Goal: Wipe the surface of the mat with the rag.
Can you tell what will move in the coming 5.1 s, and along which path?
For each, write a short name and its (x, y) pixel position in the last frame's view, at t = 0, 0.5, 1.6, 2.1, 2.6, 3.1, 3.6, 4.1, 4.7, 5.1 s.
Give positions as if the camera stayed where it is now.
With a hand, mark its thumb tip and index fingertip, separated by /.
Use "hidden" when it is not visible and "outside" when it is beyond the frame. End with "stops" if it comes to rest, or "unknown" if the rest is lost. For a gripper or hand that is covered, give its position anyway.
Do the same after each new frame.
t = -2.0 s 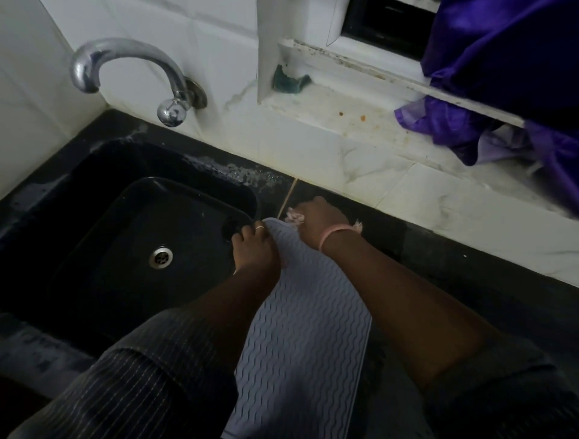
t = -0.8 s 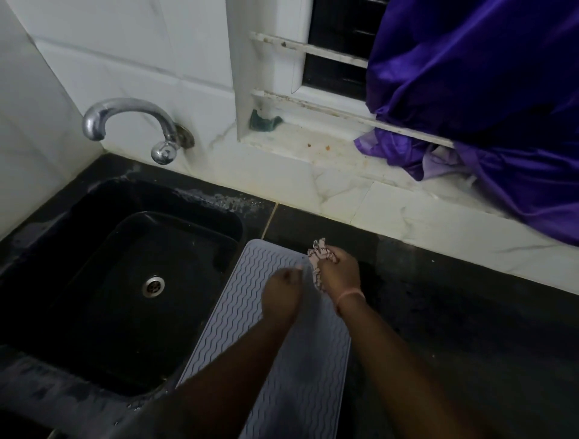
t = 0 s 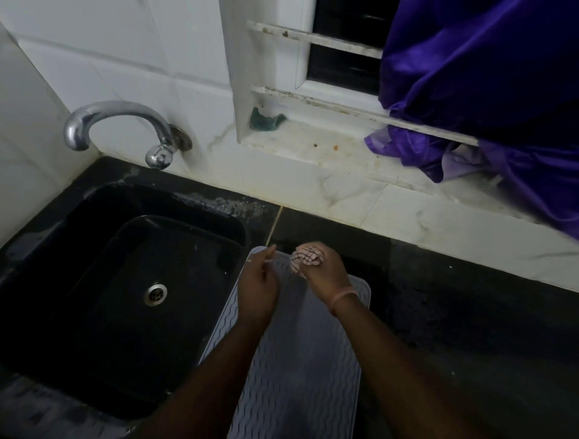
pink checkered rag: (307, 259) (262, 268) (306, 288) (329, 292) (325, 313) (301, 338) (286, 249) (240, 256) (224, 315) (210, 322)
left hand: (269, 266)/(271, 246) (252, 277)/(251, 251) (296, 295)/(296, 257) (294, 298)/(296, 259) (316, 288)/(333, 308) (284, 318)/(300, 324) (241, 379)/(225, 323) (245, 375)/(224, 313) (239, 387)/(224, 342) (192, 426)/(187, 397)
right hand: (299, 263)/(296, 253) (258, 262)/(257, 250) (306, 285)/(306, 269) (347, 293)/(344, 281) (318, 325)/(320, 289) (293, 334)/(288, 325) (287, 266)/(293, 251) (247, 269)/(245, 252) (228, 327)/(220, 314) (221, 325)/(215, 315)

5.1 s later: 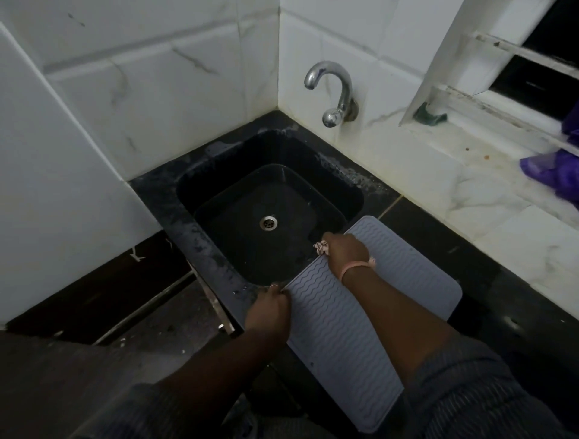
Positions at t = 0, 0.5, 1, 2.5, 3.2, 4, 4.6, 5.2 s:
pink checkered rag: (322, 248) (298, 274) (278, 292) (269, 301) (267, 315) (306, 317) (394, 286) (432, 302)
left hand: (289, 306)/(289, 288) (283, 306)/(288, 289) (266, 306)/(271, 307) (259, 303)/(260, 305) (258, 312)/(266, 302) (294, 325)/(298, 296) (305, 324)/(305, 290) (327, 358)/(338, 300)
right hand: (329, 253)/(327, 245) (303, 281)/(296, 274) (287, 297)/(282, 281) (274, 315)/(275, 300) (270, 317)/(266, 302) (310, 320)/(308, 301) (408, 295)/(404, 274) (440, 316)/(436, 303)

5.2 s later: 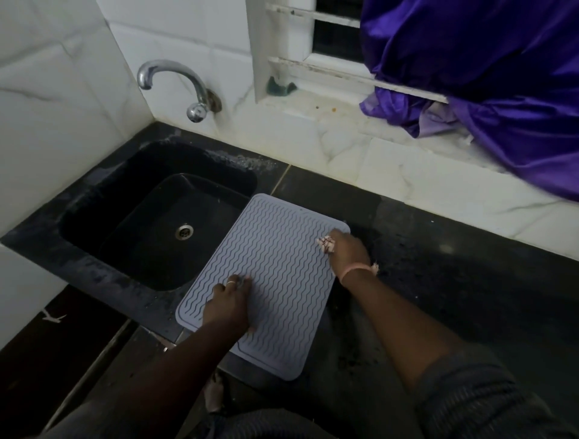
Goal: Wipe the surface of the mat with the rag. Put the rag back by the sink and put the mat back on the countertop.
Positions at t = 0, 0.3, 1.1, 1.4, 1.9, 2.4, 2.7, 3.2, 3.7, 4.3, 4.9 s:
pink checkered rag: (327, 243) (290, 248) (220, 216) (167, 188) (145, 160) (159, 130) stops
grey ribbed silicone mat: (268, 276) (268, 276) (268, 276) (268, 276) (268, 276) (268, 276) (268, 276) (268, 276) (268, 276) (268, 274) (287, 244)
left hand: (250, 328)/(247, 273) (276, 251)/(280, 263) (202, 205)/(220, 207) (144, 177)/(154, 182) (121, 162)/(124, 154) (135, 130)/(143, 119) (144, 127)/(149, 121) (142, 131)/(149, 130) (220, 201)/(225, 202) (243, 235)/(243, 238) (262, 206)/(265, 212)
right hand: (336, 253)/(331, 244) (294, 250)/(300, 224) (207, 228)/(209, 212) (160, 184)/(162, 179) (145, 163)/(146, 160) (160, 133)/(160, 129) (154, 132)/(153, 124) (157, 136)/(159, 137) (258, 206)/(253, 210) (319, 269)/(324, 274) (355, 238)/(353, 233)

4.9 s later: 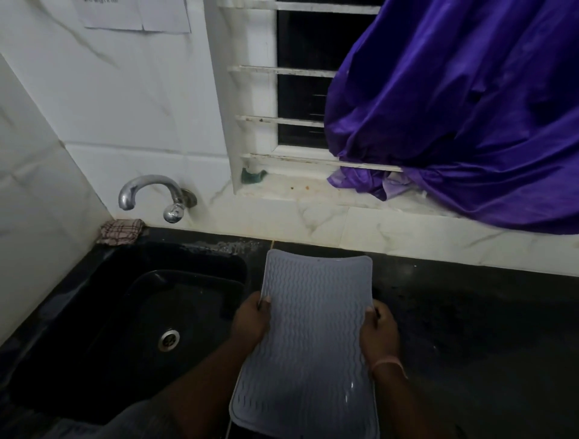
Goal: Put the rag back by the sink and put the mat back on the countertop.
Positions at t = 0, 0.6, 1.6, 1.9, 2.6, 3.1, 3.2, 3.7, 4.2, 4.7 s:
grey ribbed silicone mat: (313, 335) (318, 308) stops
left hand: (269, 296)/(272, 301) (279, 273)/(280, 277) (278, 275)/(277, 264) (303, 270)/(293, 251) (298, 268)/(289, 251) (298, 267)/(290, 251) (298, 266)/(290, 250) (297, 265)/(289, 248) (303, 322)/(292, 299) (301, 322)/(291, 300)
right hand: (370, 307)/(365, 301) (367, 277)/(365, 274) (347, 279)/(360, 265) (321, 263)/(333, 250) (309, 264)/(320, 251) (310, 263)/(320, 249) (310, 262)/(319, 248) (308, 263)/(319, 247) (310, 315)/(323, 298) (309, 314)/(322, 295)

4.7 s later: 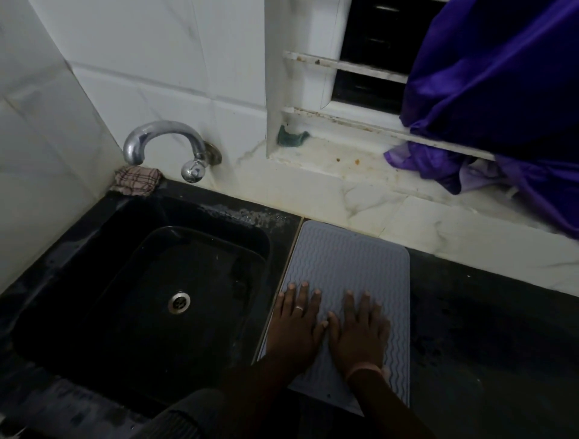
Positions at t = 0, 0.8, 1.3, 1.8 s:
left hand: (324, 323)/(315, 294) (322, 315)/(315, 285) (313, 349)/(304, 315) (313, 340)/(306, 307)
right hand: (334, 316)/(352, 295) (333, 313)/(352, 291) (343, 352)/(370, 331) (351, 360)/(373, 337)

